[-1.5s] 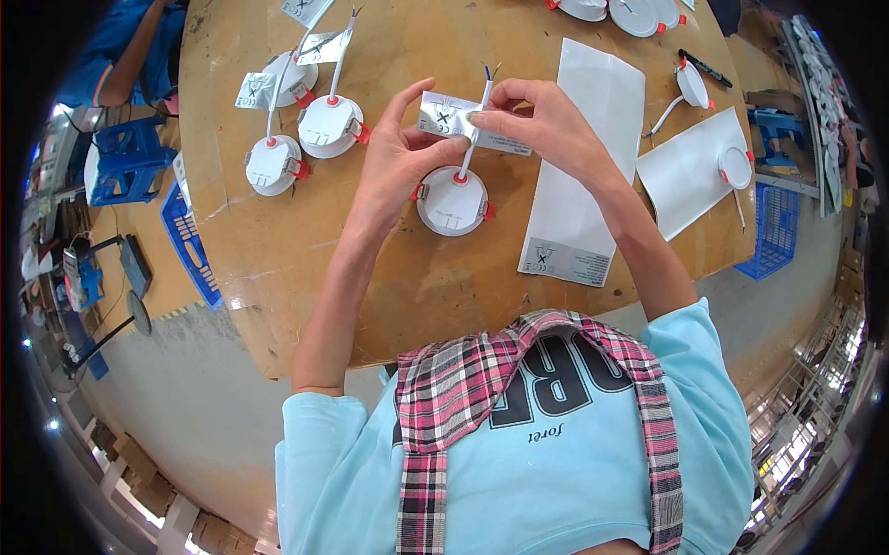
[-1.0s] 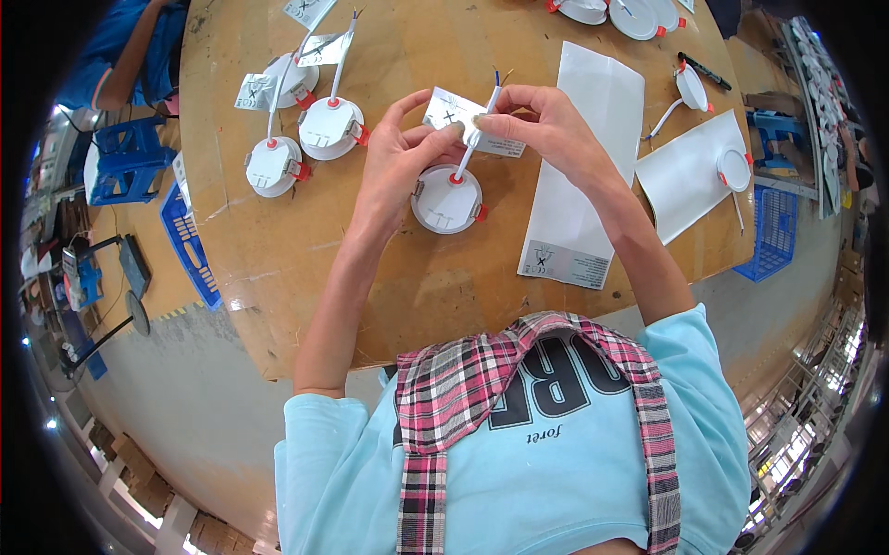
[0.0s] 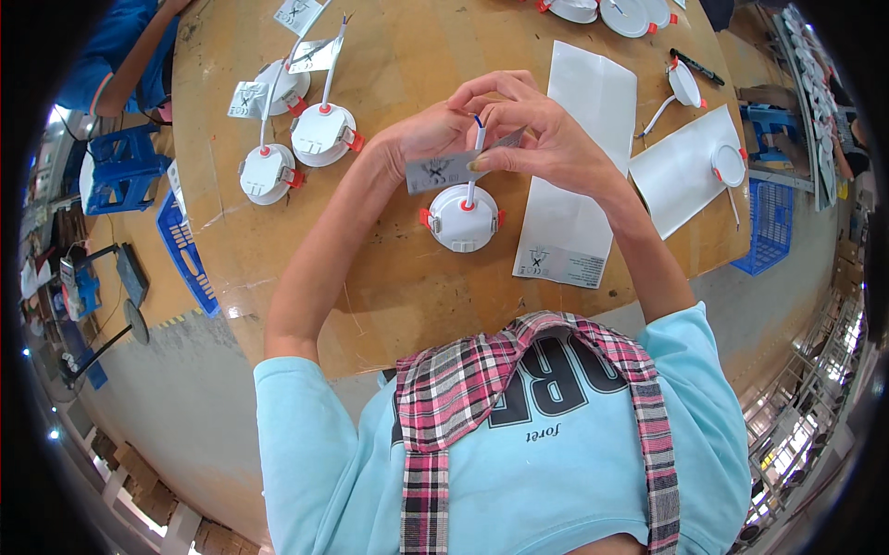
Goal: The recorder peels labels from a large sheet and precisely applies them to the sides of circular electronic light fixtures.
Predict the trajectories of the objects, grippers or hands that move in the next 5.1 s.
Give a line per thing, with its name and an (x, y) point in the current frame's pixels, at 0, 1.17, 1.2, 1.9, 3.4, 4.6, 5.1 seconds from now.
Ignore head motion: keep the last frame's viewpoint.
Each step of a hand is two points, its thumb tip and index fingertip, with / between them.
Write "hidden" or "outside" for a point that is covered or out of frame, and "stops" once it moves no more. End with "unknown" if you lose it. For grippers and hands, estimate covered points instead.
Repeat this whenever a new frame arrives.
white round downlight with red clips: (463, 218) (476, 203) (475, 202) (475, 199) (473, 198) (476, 194) (465, 195)
silver printed label: (451, 166) (471, 130) (471, 129) (476, 120) (477, 116) (477, 113) (471, 120)
left hand: (500, 134)/(522, 109) (454, 132)/(463, 123) (453, 133)/(463, 123) (450, 120)/(463, 112) (449, 117)/(461, 102) (460, 118)/(464, 92) (456, 91)/(464, 102)
right hand: (481, 167)/(487, 156) (496, 135)/(501, 124) (497, 134)/(501, 123) (505, 119)/(510, 108) (504, 116)/(511, 110) (498, 105)/(497, 97) (483, 110)/(483, 122)

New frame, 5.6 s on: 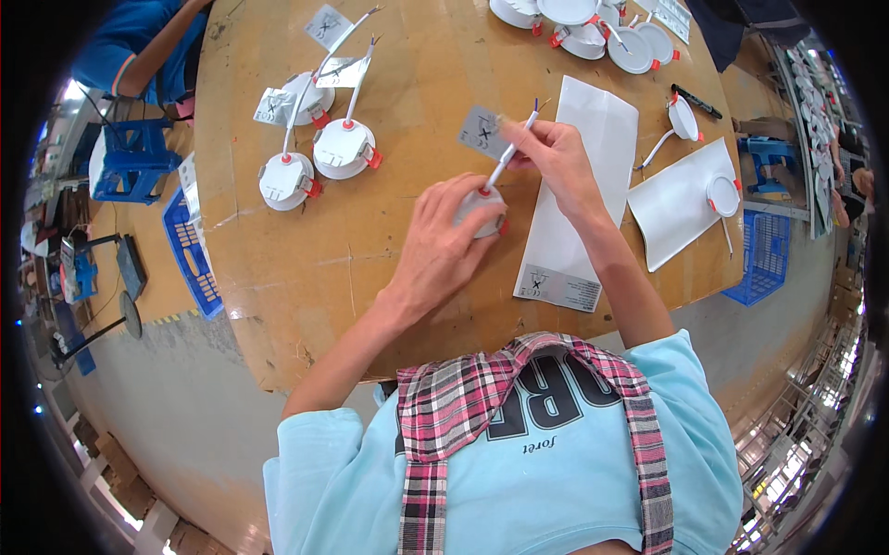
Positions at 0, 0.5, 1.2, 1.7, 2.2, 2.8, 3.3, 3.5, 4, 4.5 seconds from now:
white round downlight with red clips: (479, 212) (404, 158) (348, 162) stops
silver printed label: (485, 132) (275, 122) stops
silver printed label: (558, 287) (558, 287) (558, 287) (558, 287) (558, 287) (558, 287) (558, 287) (546, 300) stops
long white backing sheet: (579, 194) (579, 194) (579, 194) (579, 194) (579, 194) (579, 194) (579, 194) (576, 216) stops
white round downlight with red clips: (567, 7) (567, 7) (536, 35) (578, 86) stops
white round downlight with red clips: (582, 39) (582, 39) (550, 73) (612, 92) stops
white round downlight with red clips: hidden outside outside (508, 24) stops
left hand: (489, 238)/(498, 206) (457, 138)/(454, 94) (532, 66)/(516, 12) (458, 172)/(453, 119) (517, 224)/(521, 197) (524, 294)/(542, 246) (509, 291)/(498, 253) (510, 285)/(508, 284) (505, 284)/(513, 277) (505, 286)/(514, 277)
right hand: (505, 126)/(498, 140) (656, 35)/(650, 29) outside (608, 23)/(595, 5) (651, 180)/(649, 165) (589, 148)/(588, 130) (543, 292)/(550, 268) (542, 293)/(548, 273) (531, 285)/(538, 272) (534, 288)/(548, 278)

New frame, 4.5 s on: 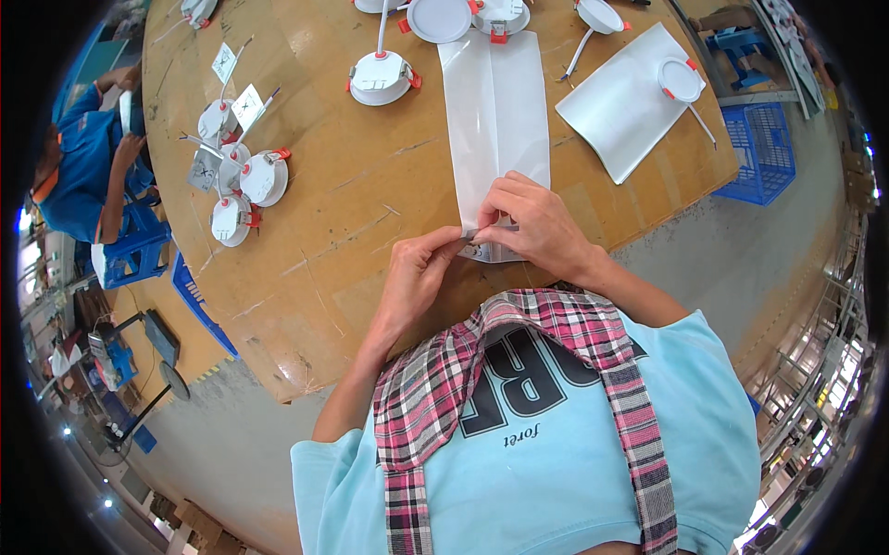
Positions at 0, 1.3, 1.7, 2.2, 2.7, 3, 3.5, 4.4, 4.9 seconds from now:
white round downlight with red clips: (379, 79) (379, 79) (379, 79) (379, 79) (379, 79) (379, 79) (379, 79) (379, 79) (396, 167)
silver printed label: (489, 244) (489, 253) (489, 251) (488, 250) (492, 250) (493, 251) (684, 182) (494, 111) (442, 104)
left hand: (456, 243)/(464, 231) (460, 209)/(462, 232) (452, 204)/(464, 229) (463, 215)/(453, 195) (466, 225)/(451, 179) (463, 223)/(448, 180) (461, 222)/(452, 178) (412, 121)/(366, 94) (414, 180)/(357, 137)
right hand: (484, 237)/(494, 222) (486, 243)/(487, 228) (490, 240)/(490, 224) (488, 238)/(491, 224) (493, 241)/(500, 226) (493, 244)/(498, 230) (699, 142)/(685, 139) (515, 118)/(516, 116) (473, 95)/(468, 89)

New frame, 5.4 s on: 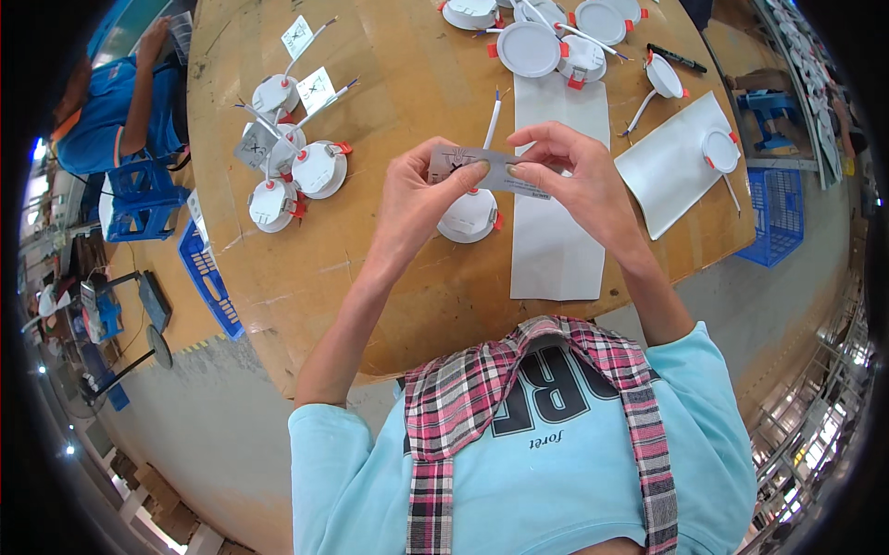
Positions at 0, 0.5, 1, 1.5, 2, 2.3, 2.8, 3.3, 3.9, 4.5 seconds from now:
silver printed label: (489, 171) (492, 151) (491, 145) (491, 144) (490, 144) (490, 144) (490, 145) (486, 146) (495, 151) (484, 167)
left hand: (482, 163)/(475, 170) (477, 139)/(471, 146) (472, 130)/(470, 137) (470, 125)/(472, 131) (467, 127)/(473, 132) (467, 127)/(475, 133) (463, 129)/(476, 134) (471, 131)/(483, 136) (487, 139)/(491, 147) (472, 164)/(525, 131)
right hand: (519, 171)/(516, 149) (517, 150)/(511, 144) (515, 143)/(509, 135) (513, 142)/(505, 133) (513, 143)/(503, 134) (516, 144)/(503, 132) (517, 146)/(502, 130) (517, 145)/(508, 129) (510, 145)/(513, 145) (499, 169)/(502, 162)

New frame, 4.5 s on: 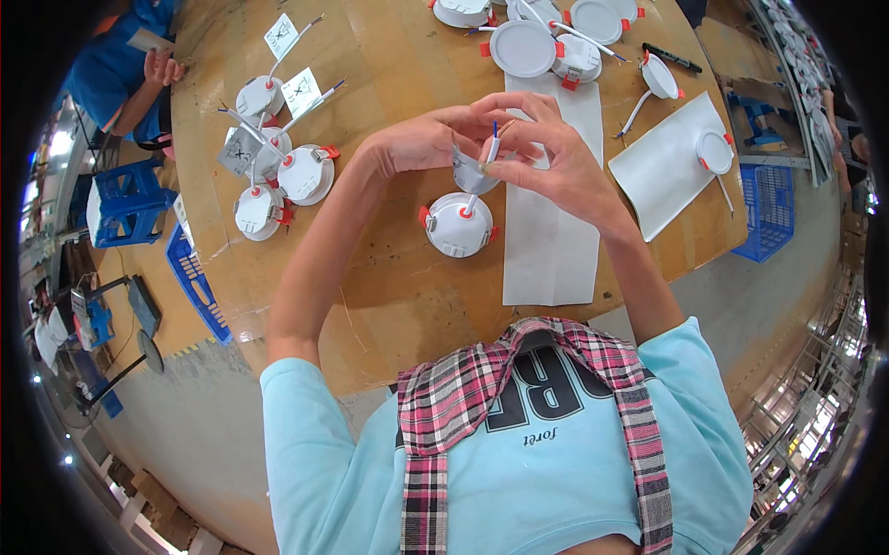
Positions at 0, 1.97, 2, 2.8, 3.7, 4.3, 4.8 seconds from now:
white round downlight with red clips: (460, 225) (475, 209) (475, 209) (478, 206) (489, 199) (493, 192) (487, 192)
silver printed label: (474, 169) (483, 135) (483, 135) (487, 128) (497, 124) (490, 124) (488, 119)
left hand: (461, 165)/(515, 130) (460, 123)/(472, 122) (460, 122)/(472, 121) (462, 116)/(480, 110) (480, 118)/(482, 124) (479, 117)/(478, 115) (452, 92)/(464, 101)
right hand: (490, 172)/(492, 165) (514, 133)/(511, 127) (514, 132)/(511, 127) (517, 126)/(513, 119) (525, 119)/(520, 106) (506, 124)/(504, 129) (503, 122)/(497, 124)

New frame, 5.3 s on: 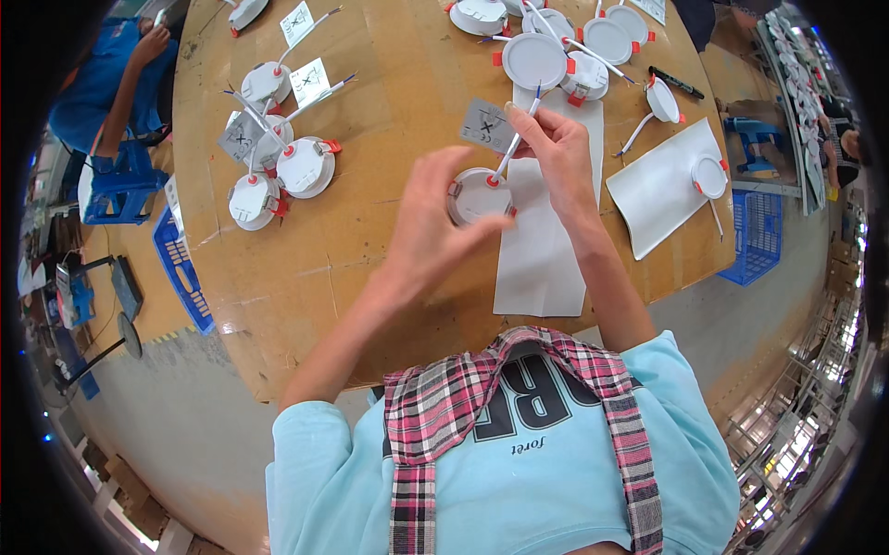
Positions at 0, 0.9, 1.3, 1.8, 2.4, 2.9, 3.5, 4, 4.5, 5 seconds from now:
white round downlight with red clips: (479, 198) (370, 121) stops
silver printed label: (488, 125) (333, 59) stops
long white backing sheet: (547, 207) (553, 207) (529, 263) (161, 313) (267, 182) (372, 104) hidden hidden hidden hidden
stack of white backing sheets: (664, 187) (664, 187) (664, 187) (664, 187) (664, 187) (664, 187) (664, 187) (664, 187) (664, 187) (684, 178)
white round downlight with red clips: (708, 176) (708, 176) (708, 176) (708, 176) (708, 176) (708, 176) (708, 176) (707, 170) (703, 166) (726, 171)
left hand: (493, 209)/(472, 153) (514, 266)/(503, 209) (503, 276)/(496, 235) (171, 330)/(162, 328) (304, 184)/(300, 168) (361, 131)/(356, 121) (163, 206)/(163, 189) (459, 242)/(522, 225) (590, 200)/(624, 194) (618, 197)/(651, 199)
right hand: (512, 112)/(501, 121) (551, 224)/(558, 192) (564, 263)/(563, 240) (443, 250)/(434, 240) (438, 266)/(424, 259) (450, 282)/(440, 273) (429, 243)/(427, 236) (693, 180)/(719, 162) (688, 169)/(709, 156) (715, 171)/(729, 163)

